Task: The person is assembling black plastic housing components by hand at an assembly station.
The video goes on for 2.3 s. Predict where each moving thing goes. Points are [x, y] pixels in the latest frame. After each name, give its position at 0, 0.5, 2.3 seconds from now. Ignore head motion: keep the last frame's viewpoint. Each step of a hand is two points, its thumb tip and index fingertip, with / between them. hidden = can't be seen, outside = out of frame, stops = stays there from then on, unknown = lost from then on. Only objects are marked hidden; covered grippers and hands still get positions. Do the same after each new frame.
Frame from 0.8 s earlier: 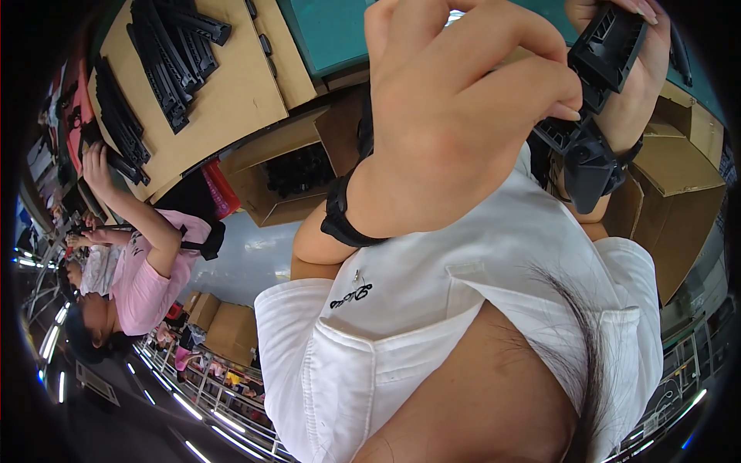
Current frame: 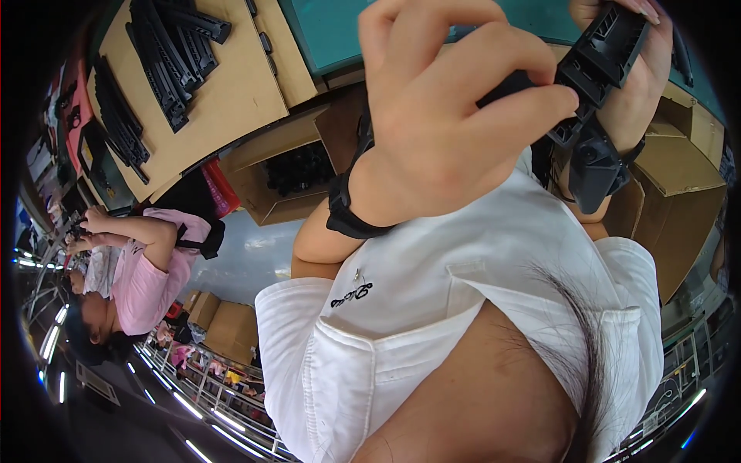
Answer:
left hand: [517, 91]/[525, 62] [525, 93]/[531, 59] [540, 108]/[537, 70]

